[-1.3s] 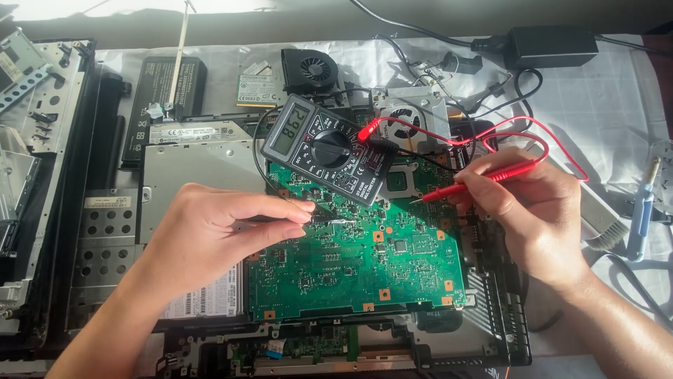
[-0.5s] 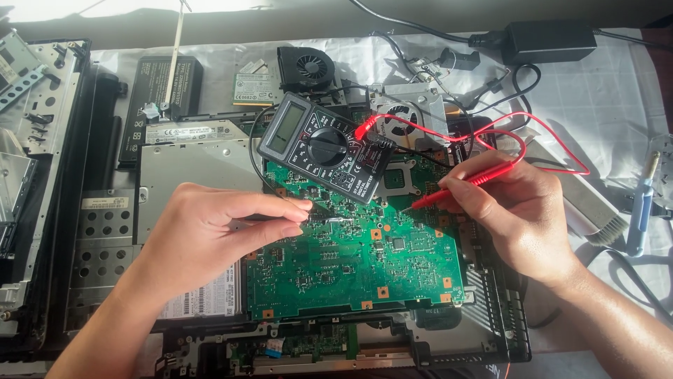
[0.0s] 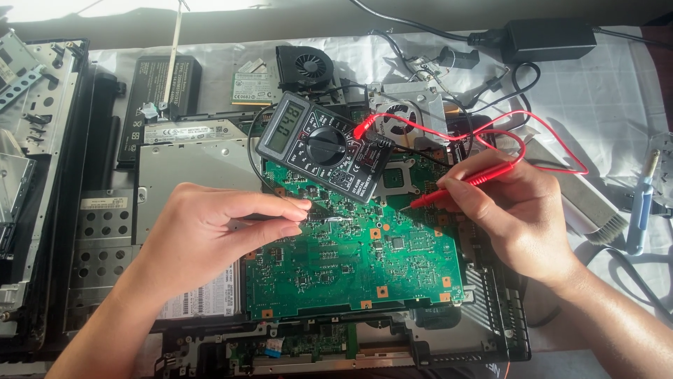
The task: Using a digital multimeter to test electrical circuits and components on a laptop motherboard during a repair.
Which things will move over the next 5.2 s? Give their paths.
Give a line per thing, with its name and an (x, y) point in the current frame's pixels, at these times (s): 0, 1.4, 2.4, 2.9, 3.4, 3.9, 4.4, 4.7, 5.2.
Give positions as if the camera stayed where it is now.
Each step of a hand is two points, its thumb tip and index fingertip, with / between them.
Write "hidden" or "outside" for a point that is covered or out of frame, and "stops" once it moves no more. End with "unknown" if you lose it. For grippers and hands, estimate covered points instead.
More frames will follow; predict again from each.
red multimeter probe: (463, 184) (461, 186) (487, 175) (494, 178) (482, 191) (475, 192) (449, 235) (443, 234) (438, 228)
black multimeter probe: (286, 217) (287, 216) (283, 218) (257, 207) (272, 206) (271, 214) (292, 215) (291, 214) (293, 222)
left hand: (292, 233)/(300, 212) (291, 231)/(302, 214) (290, 234)/(300, 215) (253, 204)/(258, 180) (266, 210)/(269, 182) (268, 224)/(265, 210) (279, 224)/(287, 212) (278, 222)/(289, 206) (281, 230)/(288, 219)
right hand: (455, 185)/(448, 188) (454, 185)/(446, 187) (487, 171)/(480, 180) (493, 170)/(481, 178) (478, 181)/(468, 198) (471, 189)/(460, 192) (435, 242)/(434, 239) (433, 242)/(430, 239) (429, 242)/(424, 227)

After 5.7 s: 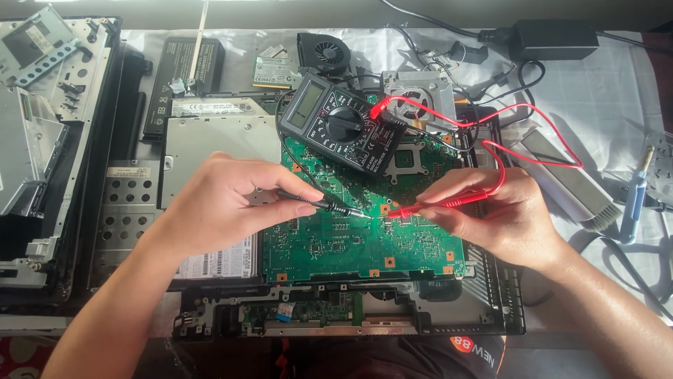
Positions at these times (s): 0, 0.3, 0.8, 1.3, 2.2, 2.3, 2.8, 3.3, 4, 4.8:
red multimeter probe: (439, 204) (463, 192) (490, 173) (466, 187) (466, 191) (467, 191) (470, 187) (469, 190) (491, 177) (495, 152)
right hand: (432, 215)/(425, 203) (453, 192)/(452, 197) (479, 170)/(481, 179) (451, 192)/(451, 198) (448, 192)/(453, 197) (449, 192)/(453, 199) (456, 187)/(460, 192) (452, 191)/(455, 194) (473, 178)/(475, 187) (487, 141)/(490, 155)

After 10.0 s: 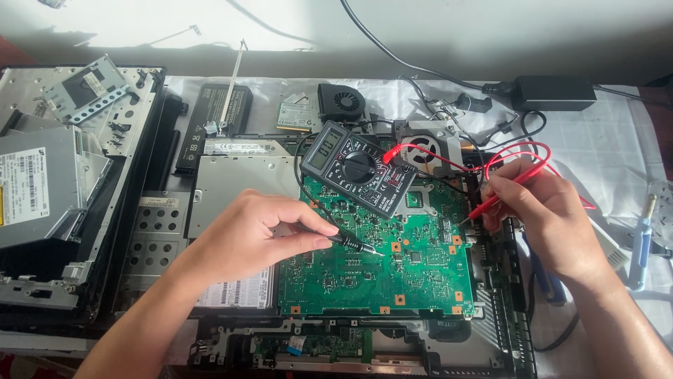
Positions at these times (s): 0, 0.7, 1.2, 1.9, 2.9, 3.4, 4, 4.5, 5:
right hand: (494, 180)/(490, 196) (495, 182)/(490, 197) (489, 180)/(483, 180) (483, 185)/(477, 181) (479, 189)/(474, 186) (484, 189)/(479, 193) stops

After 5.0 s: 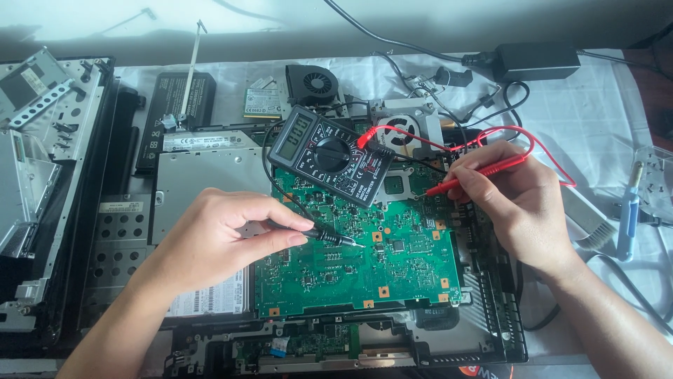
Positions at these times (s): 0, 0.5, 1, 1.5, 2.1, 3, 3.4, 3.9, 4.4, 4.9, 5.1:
red multimeter probe: (473, 176) (500, 158) (497, 150) (497, 151) (497, 151) (497, 150) (496, 150) (496, 150) (479, 191) (428, 218) (430, 208)
right hand: (463, 170)/(457, 176) (493, 150)/(492, 156) (488, 144)/(485, 149) (486, 145)/(481, 149) (487, 144)/(483, 149) (486, 144)/(480, 149) (484, 144)/(482, 149) (485, 146)/(481, 149) (468, 195)/(465, 187) (443, 219)/(420, 211) (442, 214)/(438, 205)

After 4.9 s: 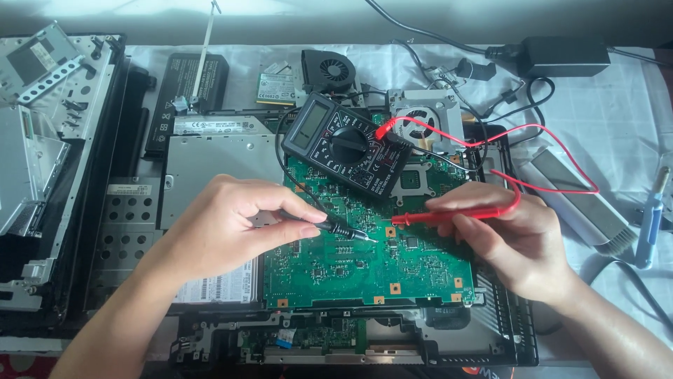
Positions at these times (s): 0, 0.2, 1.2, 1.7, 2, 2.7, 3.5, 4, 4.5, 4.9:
black multimeter probe: (325, 224) (325, 224) (325, 224) (325, 223) (325, 224) (324, 224) (324, 223) (324, 224) (282, 189) (275, 178)
left hand: (311, 233)/(321, 222) (310, 233)/(321, 219) (311, 233)/(321, 222) (311, 233)/(321, 222) (311, 233)/(321, 222) (311, 233)/(321, 222) (311, 233)/(320, 222) (311, 234)/(320, 223) (273, 184)/(268, 189) (270, 176)/(262, 173)
right hand: (462, 217)/(438, 208) (461, 213)/(457, 203) (442, 223)/(440, 203) (442, 223)/(439, 204) (442, 223)/(438, 204) (443, 222)/(438, 203) (443, 224)/(440, 207) (448, 224)/(443, 213) (445, 227)/(436, 219) (445, 229)/(438, 220)

